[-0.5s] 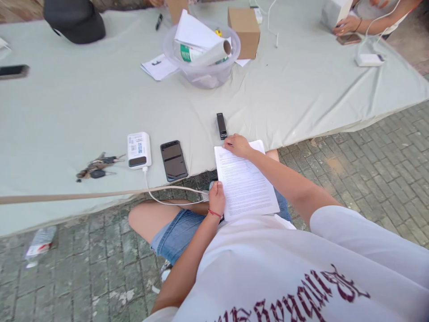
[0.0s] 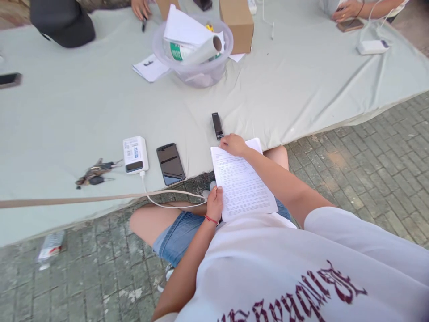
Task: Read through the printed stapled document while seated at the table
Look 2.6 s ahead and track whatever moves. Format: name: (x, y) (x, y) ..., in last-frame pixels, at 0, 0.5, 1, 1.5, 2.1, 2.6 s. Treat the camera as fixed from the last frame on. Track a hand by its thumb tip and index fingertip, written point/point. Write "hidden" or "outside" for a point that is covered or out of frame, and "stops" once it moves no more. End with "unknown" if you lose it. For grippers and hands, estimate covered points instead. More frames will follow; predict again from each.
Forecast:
left hand: (222, 185)/(223, 193) (209, 220)/(212, 220) (193, 243)/(203, 231) (192, 245)/(202, 230) (194, 245)/(200, 228) (195, 244)/(199, 229)

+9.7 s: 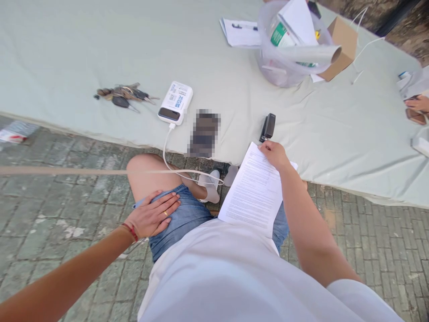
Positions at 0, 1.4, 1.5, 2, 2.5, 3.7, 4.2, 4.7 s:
left hand: (172, 216)/(181, 205) (171, 217)/(181, 205) (171, 217)/(181, 205) (170, 216)/(181, 205) (170, 216)/(180, 205) (169, 215)/(180, 205) (169, 214)/(181, 204) (220, 190)/(225, 200)

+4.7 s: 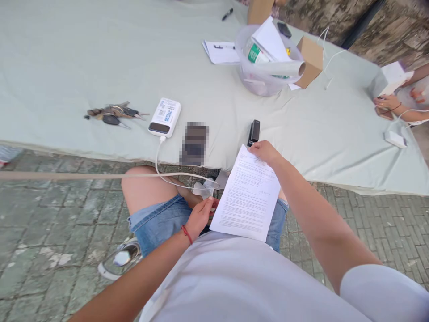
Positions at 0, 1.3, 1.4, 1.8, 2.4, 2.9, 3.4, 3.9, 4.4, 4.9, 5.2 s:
left hand: (214, 196)/(220, 205) (234, 180)/(232, 189) (233, 180)/(232, 188) (228, 178)/(231, 183) (229, 177)/(232, 179) (231, 176)/(233, 180) (228, 178)/(231, 183) (227, 184)/(229, 191) stops
right hand: (249, 150)/(253, 154) (248, 155)/(248, 161) (248, 155)/(247, 160) (248, 154)/(245, 155) (251, 153)/(246, 156) (248, 152)/(245, 155) (241, 151)/(242, 154) (241, 151)/(243, 154) (244, 150)/(242, 154) (245, 152)/(240, 152) (243, 154)/(238, 152)

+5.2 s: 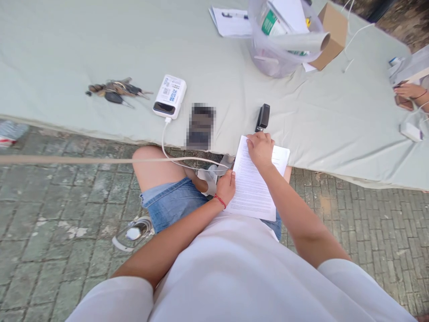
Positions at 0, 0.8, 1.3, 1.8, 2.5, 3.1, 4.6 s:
black stapler: (263, 117) (263, 117) (264, 119) (256, 122) (254, 126) (252, 128) (249, 127)
right hand: (249, 140)/(245, 138) (243, 141)/(236, 138) (262, 118)/(269, 116) (252, 126)/(258, 124) (255, 109)/(260, 114) (235, 110)/(240, 100) (234, 103)/(238, 105)

